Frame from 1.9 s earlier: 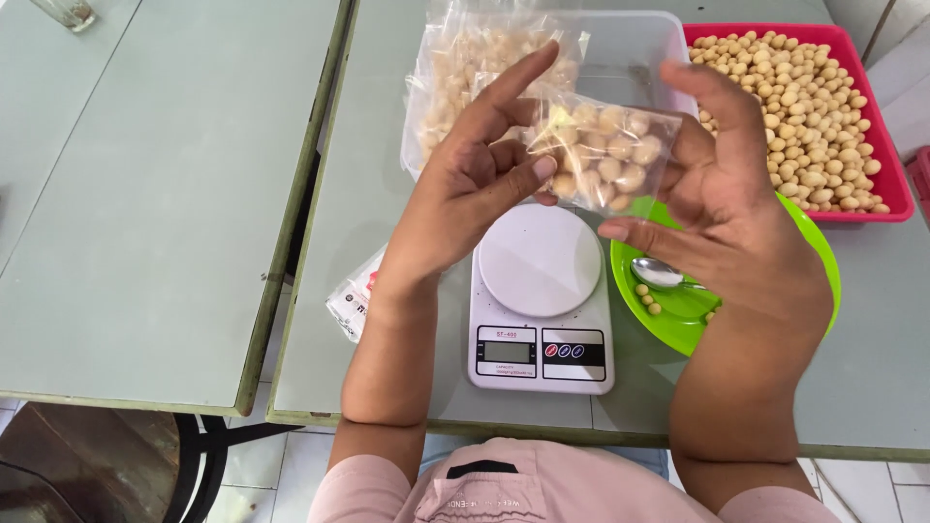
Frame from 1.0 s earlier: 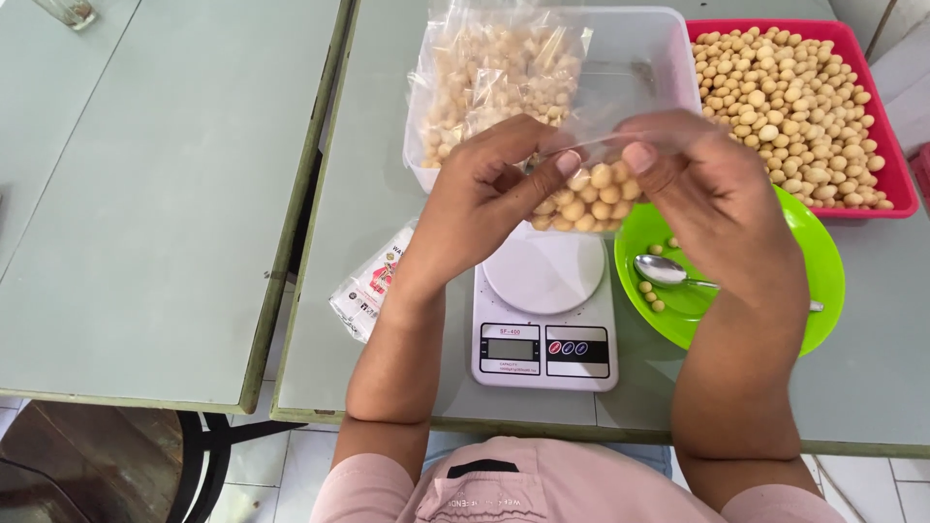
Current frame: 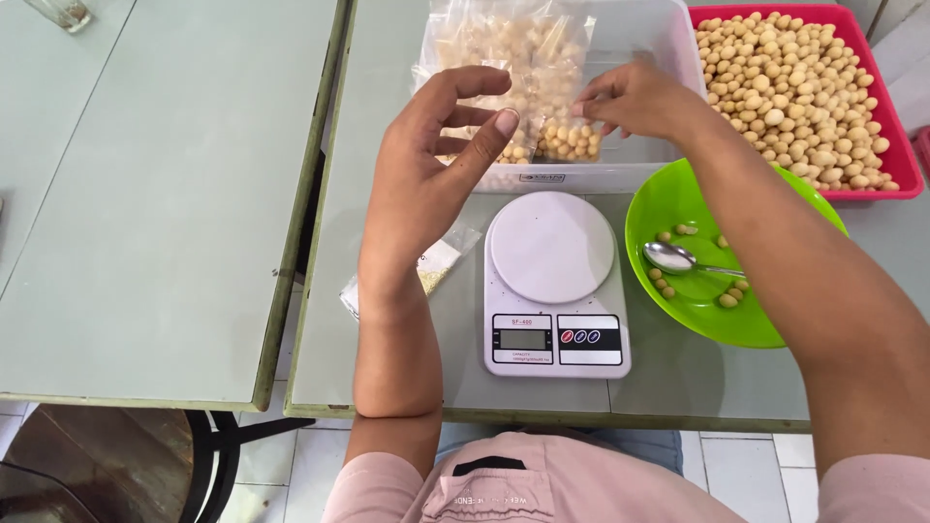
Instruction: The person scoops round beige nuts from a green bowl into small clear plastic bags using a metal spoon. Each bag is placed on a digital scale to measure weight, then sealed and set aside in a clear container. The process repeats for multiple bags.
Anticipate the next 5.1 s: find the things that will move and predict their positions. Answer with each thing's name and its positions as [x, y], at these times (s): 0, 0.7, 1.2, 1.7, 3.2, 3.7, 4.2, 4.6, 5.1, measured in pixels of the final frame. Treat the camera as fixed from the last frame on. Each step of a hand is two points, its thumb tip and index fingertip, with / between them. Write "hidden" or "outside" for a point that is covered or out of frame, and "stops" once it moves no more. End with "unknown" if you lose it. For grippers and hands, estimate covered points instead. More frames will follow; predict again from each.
printed white pack of plastic bags: [427, 264] [427, 264] [427, 264] [427, 264] [493, 230] [479, 223] [459, 242] [430, 243] [371, 243]
small clear plastic bag: hidden hidden hidden hidden hidden hidden [555, 224] [549, 217] [587, 191]
left hand: [511, 116]/[507, 91] [517, 126]/[515, 93] [510, 139]/[510, 102] [468, 261]/[435, 191] [562, 255]/[566, 229] [552, 253]/[560, 196] [561, 251]/[547, 203] [528, 231]/[523, 215] [454, 222]/[458, 202]
right hand: [571, 109]/[574, 109] [564, 110]/[566, 114] [598, 94]/[590, 80] [544, 318]/[529, 307] [557, 228]/[575, 228] [566, 212]/[561, 215] [558, 226]/[542, 217] [581, 206]/[566, 198] [645, 186]/[626, 182]

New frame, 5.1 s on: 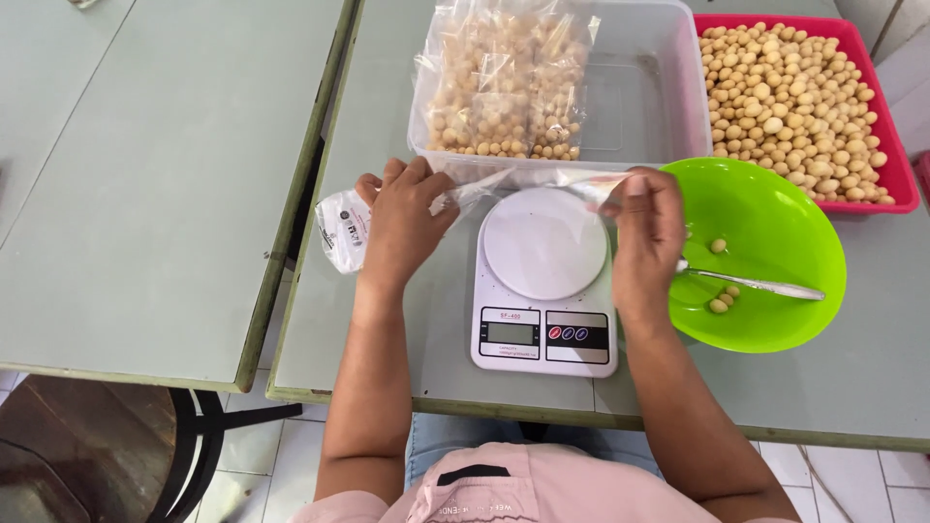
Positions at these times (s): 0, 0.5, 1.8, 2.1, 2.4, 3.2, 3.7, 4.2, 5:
printed white pack of plastic bags: [363, 228] [402, 237] stops
small clear plastic bag: [584, 187] [550, 172] [553, 229] [543, 231] [547, 246] [542, 228] [560, 196] [529, 176] [528, 269]
left hand: [449, 214]/[455, 194] [521, 236]/[512, 192] [540, 228]/[544, 229] [519, 211]/[524, 215] [525, 211]/[525, 229] [531, 214]/[525, 221] [537, 219]/[533, 210] [532, 210]/[519, 186] [542, 226]/[532, 219]
right hand: [642, 185]/[623, 180] [606, 193]/[613, 182] [580, 203]/[573, 218] [549, 229]/[549, 208] [566, 213]/[559, 228] [560, 211]/[548, 206] [565, 214]/[562, 215] [540, 233]/[552, 207] [557, 217]/[555, 213]

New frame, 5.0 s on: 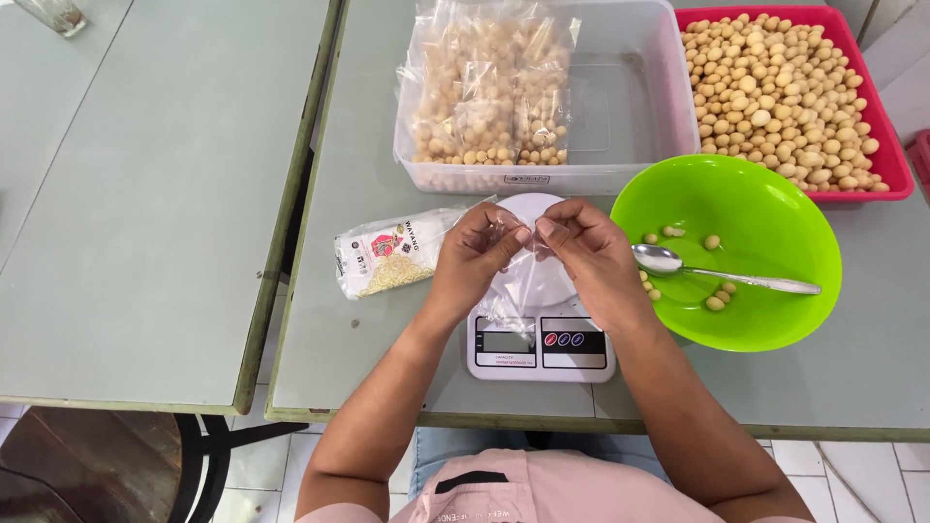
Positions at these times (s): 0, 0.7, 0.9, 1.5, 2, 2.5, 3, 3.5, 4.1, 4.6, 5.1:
small clear plastic bag: [519, 279] [514, 250] [508, 242] [526, 236] [525, 238] [522, 241] [514, 223] [540, 253] [537, 248] stops
metal spoon: [721, 275] [721, 275] [721, 275] [721, 275] [721, 275] [721, 275] [721, 275] [707, 274] [759, 215] [733, 221] [742, 274]
left hand: [531, 235]/[520, 229] [523, 232]/[496, 233] [523, 240]/[493, 220] [539, 259]/[531, 210] [511, 248]/[526, 199] [528, 251]/[522, 192] [514, 231]/[506, 190] [546, 274]/[541, 216] [545, 263]/[534, 214] stops
right hand: [545, 225]/[543, 221] [527, 241]/[532, 234] [519, 259]/[521, 239] [529, 243]/[509, 239] [546, 228]/[519, 217] [522, 249]/[504, 235] [543, 230]/[532, 205] [719, 268]/[720, 252] [815, 220]/[772, 215] [753, 216]/[725, 220] [760, 268]/[733, 280]

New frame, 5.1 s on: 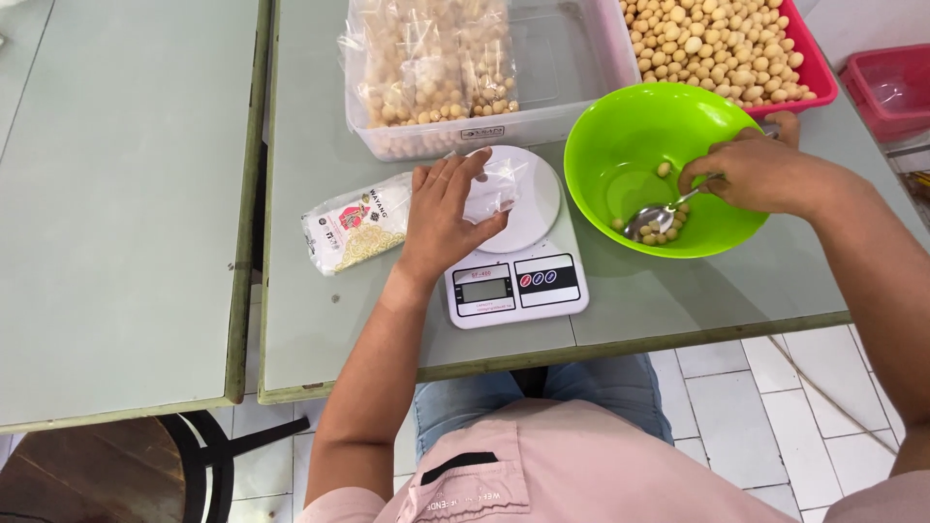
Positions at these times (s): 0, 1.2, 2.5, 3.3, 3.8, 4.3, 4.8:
small clear plastic bag: [496, 187] [488, 185] [479, 174] [484, 178] stops
metal spoon: [692, 192] [581, 108] [680, 157] [662, 110] [577, 94] [676, 96] [709, 141]
left hand: [503, 205]/[488, 156] [520, 211]/[488, 153] [502, 193]/[470, 149] [510, 201]/[481, 155] [514, 204]/[486, 157] stops
right hand: [706, 182]/[685, 199] [603, 93]/[583, 120] [691, 147]/[679, 159] [683, 90]/[659, 117] [639, 61]/[593, 103] [695, 84]/[670, 97] [749, 125]/[702, 139]

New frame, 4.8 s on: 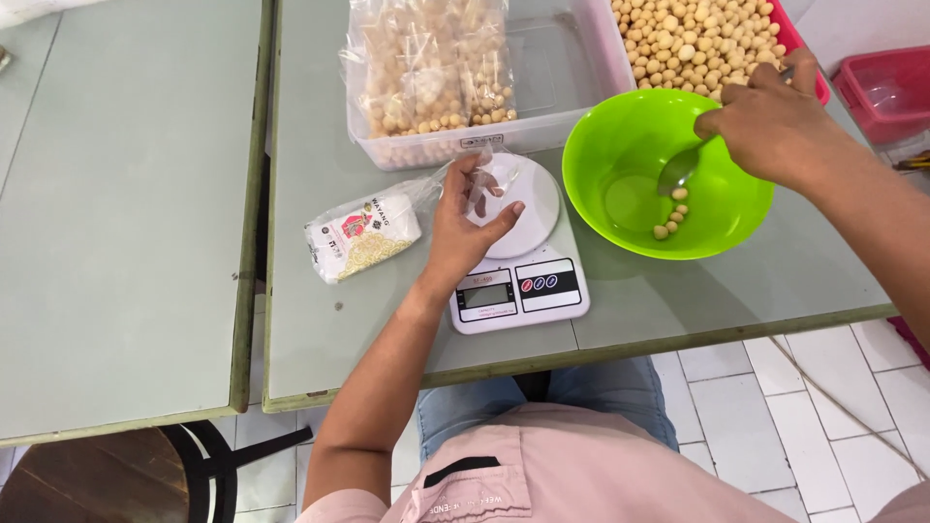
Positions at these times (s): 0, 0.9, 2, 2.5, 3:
metal spoon: [706, 141] [675, 194] [626, 73] [698, 183] [654, 160]
right hand: [746, 124]/[700, 139] [689, 186]/[669, 198] [711, 60]/[639, 73] [707, 165]/[707, 182] [659, 153]/[652, 166]

